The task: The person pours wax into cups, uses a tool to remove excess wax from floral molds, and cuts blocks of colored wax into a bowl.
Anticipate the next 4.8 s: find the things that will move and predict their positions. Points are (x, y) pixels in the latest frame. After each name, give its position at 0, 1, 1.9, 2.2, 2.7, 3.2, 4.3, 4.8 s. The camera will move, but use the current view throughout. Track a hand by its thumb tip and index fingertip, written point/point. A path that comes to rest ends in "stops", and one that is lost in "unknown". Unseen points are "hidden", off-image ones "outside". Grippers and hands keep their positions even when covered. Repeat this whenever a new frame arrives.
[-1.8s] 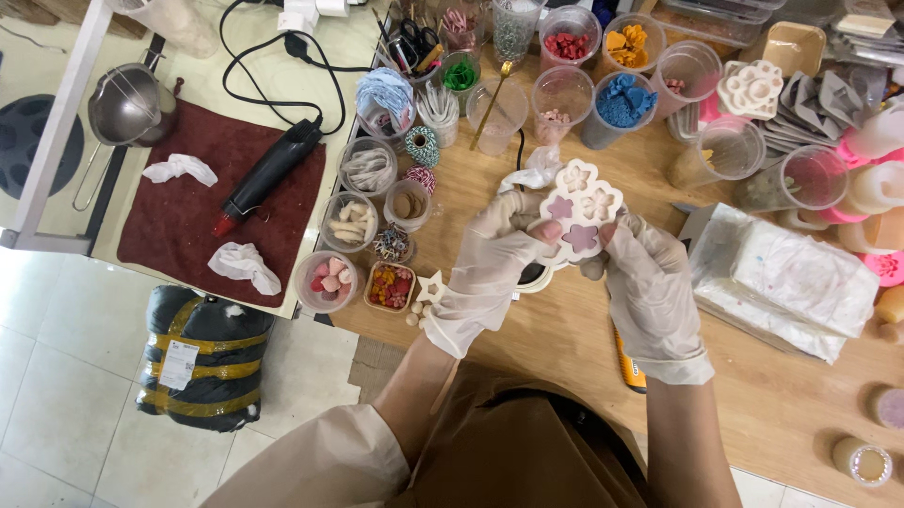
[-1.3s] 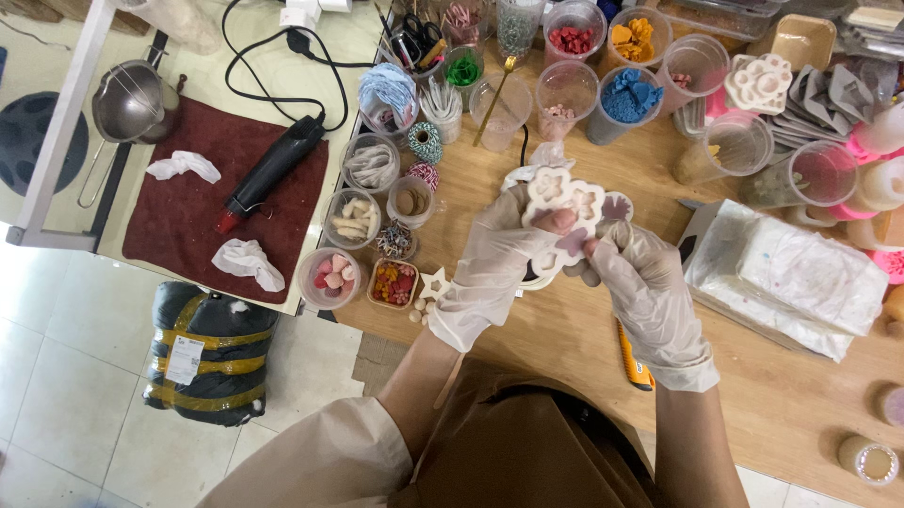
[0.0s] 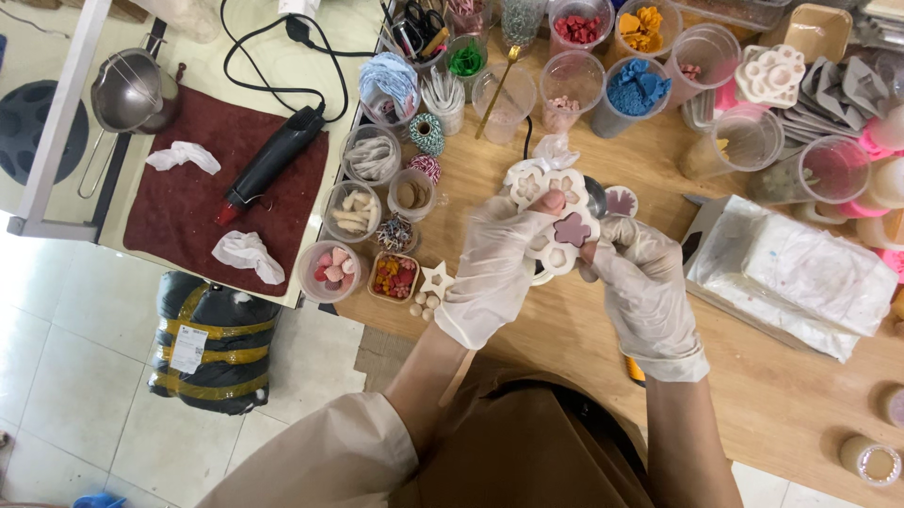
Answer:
white silicone flower mold: (552, 220) (566, 223) (567, 219) (550, 200) (551, 203) (467, 211) (550, 183) (548, 191)
mauve wax flower: (571, 230) (585, 232) (588, 225) (577, 208) (591, 211) hidden hidden hidden
left hand: (558, 200)/(562, 192) (571, 207)/(578, 196) (564, 203)/(566, 181) (552, 202)/(541, 184) (563, 206)/(545, 196) (463, 203)/(451, 199) (528, 196)/(529, 196) (539, 202)/(538, 190)
right hand: (595, 252)/(587, 252) (618, 227)/(606, 232) (621, 220)/(601, 225) (606, 222)/(625, 202) (596, 217)/(597, 190) (579, 102)/(569, 98) (573, 223)/(578, 198) (558, 231)/(576, 188)

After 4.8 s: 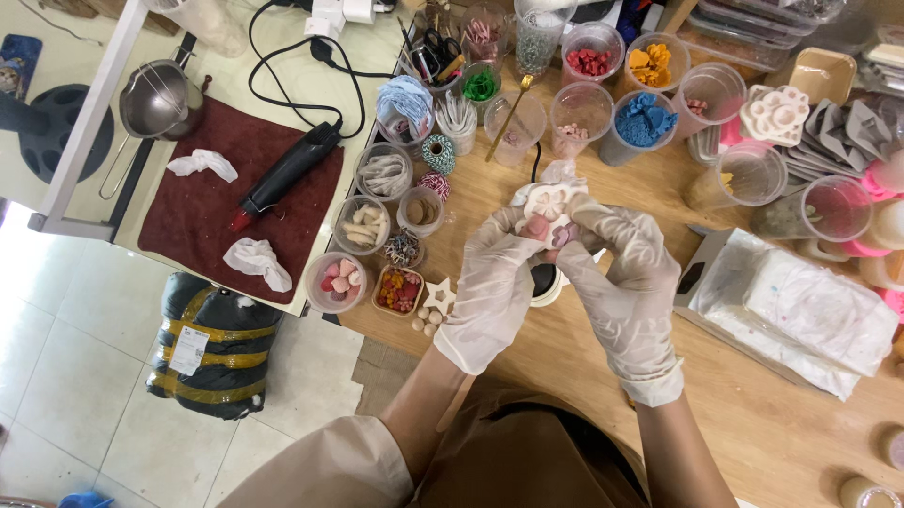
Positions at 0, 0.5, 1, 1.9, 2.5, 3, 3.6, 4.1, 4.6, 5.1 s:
white silicone flower mold: (549, 213) (554, 201) (530, 202) (455, 234) (471, 286) (460, 253) (473, 216) (509, 238) (656, 387) (710, 380)
left hand: (541, 223)/(540, 212) (547, 222)/(536, 221) (516, 219)/(511, 215) (432, 241)/(432, 238) (451, 292)/(452, 289) (441, 269)/(441, 267) (452, 235)/(454, 231) (479, 255)/(482, 247) (618, 380)/(626, 371) (484, 240)/(494, 227)
right hand: (558, 252)/(577, 211) (556, 238)/(564, 220) (535, 241)/(543, 235) (554, 135)/(542, 125) (638, 235)/(628, 230) (615, 231)/(601, 227) (635, 233)/(624, 225) (648, 291)/(635, 282) (679, 390)/(662, 375) (729, 382)/(738, 371)

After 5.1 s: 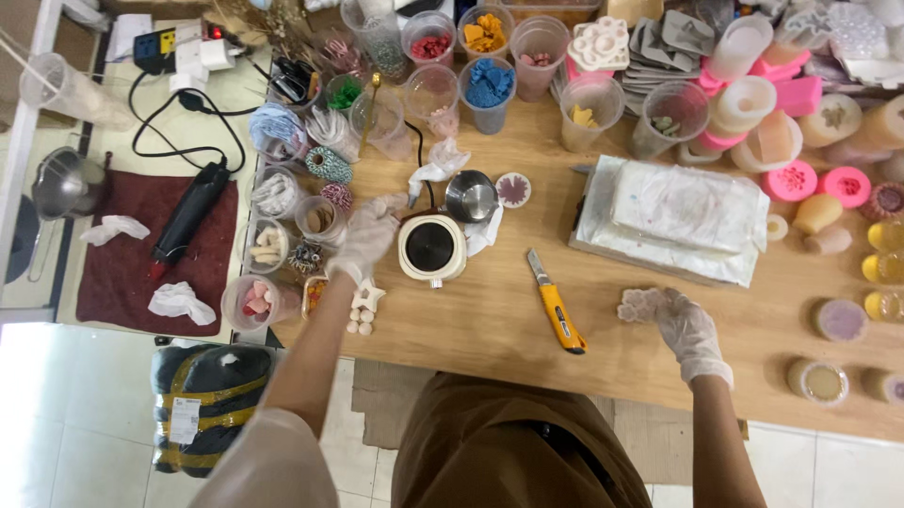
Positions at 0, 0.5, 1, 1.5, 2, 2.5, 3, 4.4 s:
small steel pot with wooden handle: (470, 196) (467, 196) (446, 166) (230, 249) (49, 299) (100, 188) (138, 196) (138, 196)
steel melting bowl with wire handle: (68, 183) (68, 183) (68, 183) (68, 183) (68, 183) (68, 183) (68, 183) (390, 271)
left hand: (393, 219)/(403, 207) (418, 205)/(419, 214) (369, 202)/(379, 208) (190, 333)/(226, 329) (27, 363)/(67, 374) (58, 246)/(104, 264) (26, 251)/outside (318, 332)/(316, 308)
right hand: (660, 302)/(668, 291) (627, 330)/(628, 317) (555, 308)/(559, 298) (476, 244)/(475, 235) (346, 239)/(346, 227) (237, 282)/(251, 268) (211, 282)/(230, 275) (428, 329)/(445, 342)

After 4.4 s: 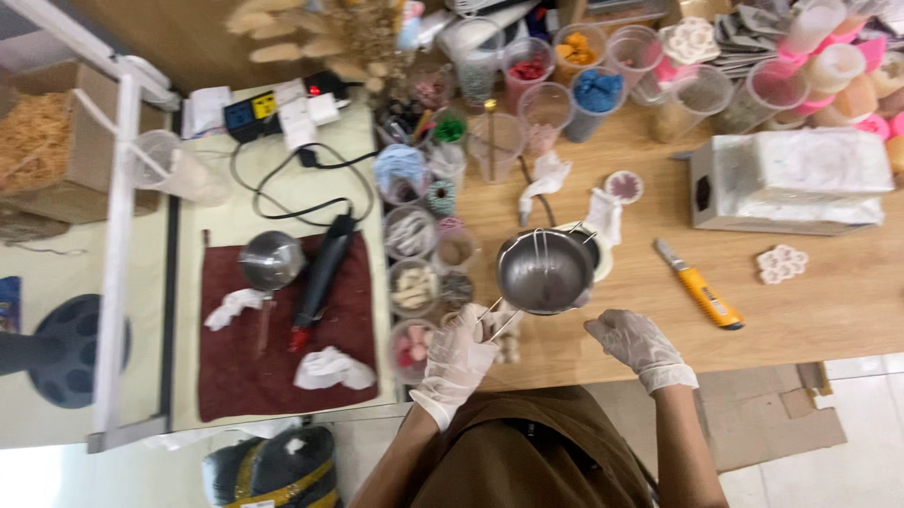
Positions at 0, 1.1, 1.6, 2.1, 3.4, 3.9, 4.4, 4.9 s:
steel melting bowl with wire handle: (545, 271) (571, 241) (551, 232) stops
small clear cup with brown contents: (453, 251) (453, 251) (453, 251) (453, 251) (453, 251) (453, 251) (463, 232) (471, 214)
left hand: (493, 344)/(487, 320) (524, 312)/(497, 271) (510, 244)/(491, 209) (512, 182)/(497, 150) (446, 301)/(440, 279) (368, 352)/(358, 339) (444, 254)/(440, 201) (475, 223)/(463, 199)
right hand: (589, 321)/(600, 334) (557, 292)/(559, 303) (600, 305)/(593, 308) (615, 264)/(608, 268) (605, 180)/(597, 178) (570, 199)/(555, 196) (593, 213)/(581, 210) (641, 222)/(627, 219)

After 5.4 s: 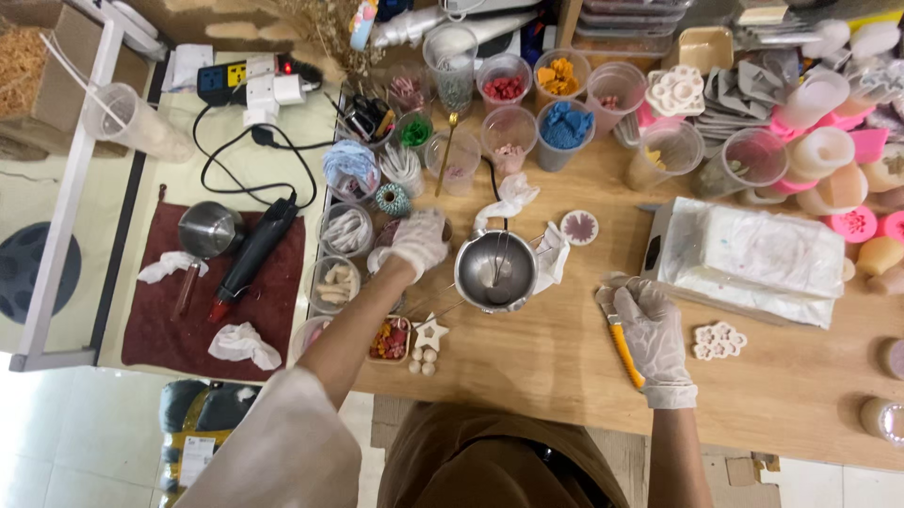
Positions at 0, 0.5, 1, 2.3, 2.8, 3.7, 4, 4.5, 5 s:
clear cup of dusty pink wax chunks: (614, 92) (614, 92) (614, 92) (592, 118) (447, 273) (447, 283) (436, 281) (453, 280) (449, 281)
clear cup of blue wax chunks: (564, 128) (564, 148) (585, 170) hidden (586, 177) stops
small clear cup with brown contents: (438, 229) (428, 246) stops
left hand: (436, 236)/(433, 209) (423, 288)/(421, 268) (416, 286)/(420, 266) (471, 277)/(428, 191) (439, 306)/(427, 238) (421, 291)/(438, 237) (413, 306)/(424, 239) (421, 280)/(442, 230) (421, 294)/(441, 234)
right hand: (618, 295)/(607, 295) (579, 168)/(573, 181) (606, 181)/(607, 188) (547, 151)/(632, 38) (598, 275)/(626, 223) (512, 262)/(496, 244) (513, 256)/(510, 242) (538, 267)/(532, 252) (551, 281)/(546, 271)

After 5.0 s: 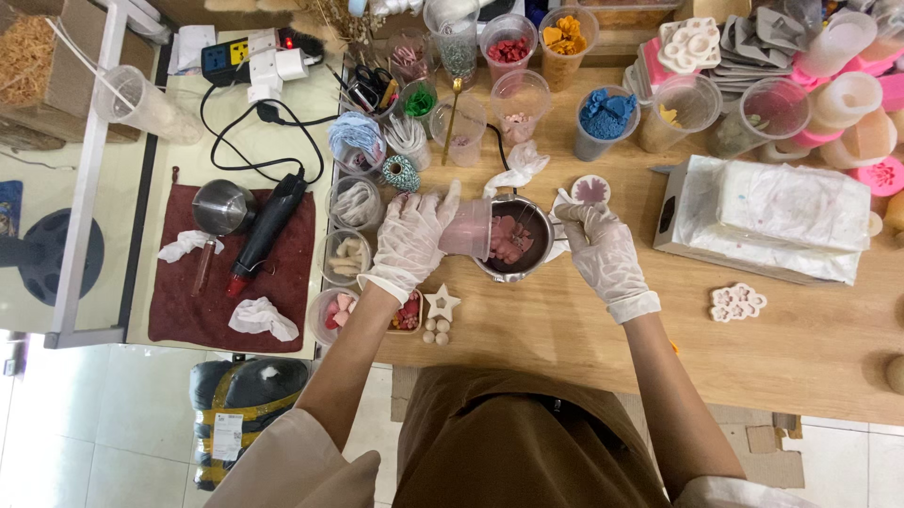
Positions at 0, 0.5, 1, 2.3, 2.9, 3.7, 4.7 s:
clear cup of dusty pink wax chunks: (465, 229) (528, 223) (447, 204) (640, 200) stops
long kitchen knife: hidden hidden hidden (731, 194) (715, 204) (797, 174) (655, 258)
left hand: (437, 246)/(454, 182) (542, 267)/(520, 208) (486, 252)/(457, 204) (643, 223)/(619, 191) (626, 271)/(595, 223) (471, 251)/(480, 232) (500, 255)/(501, 236)
right hand: (568, 225)/(563, 214) (526, 260)/(563, 155) (700, 181)/(686, 172) (803, 210)/(779, 201) (770, 211)/(775, 214) (777, 213)/(763, 200) (679, 333)/(689, 320)

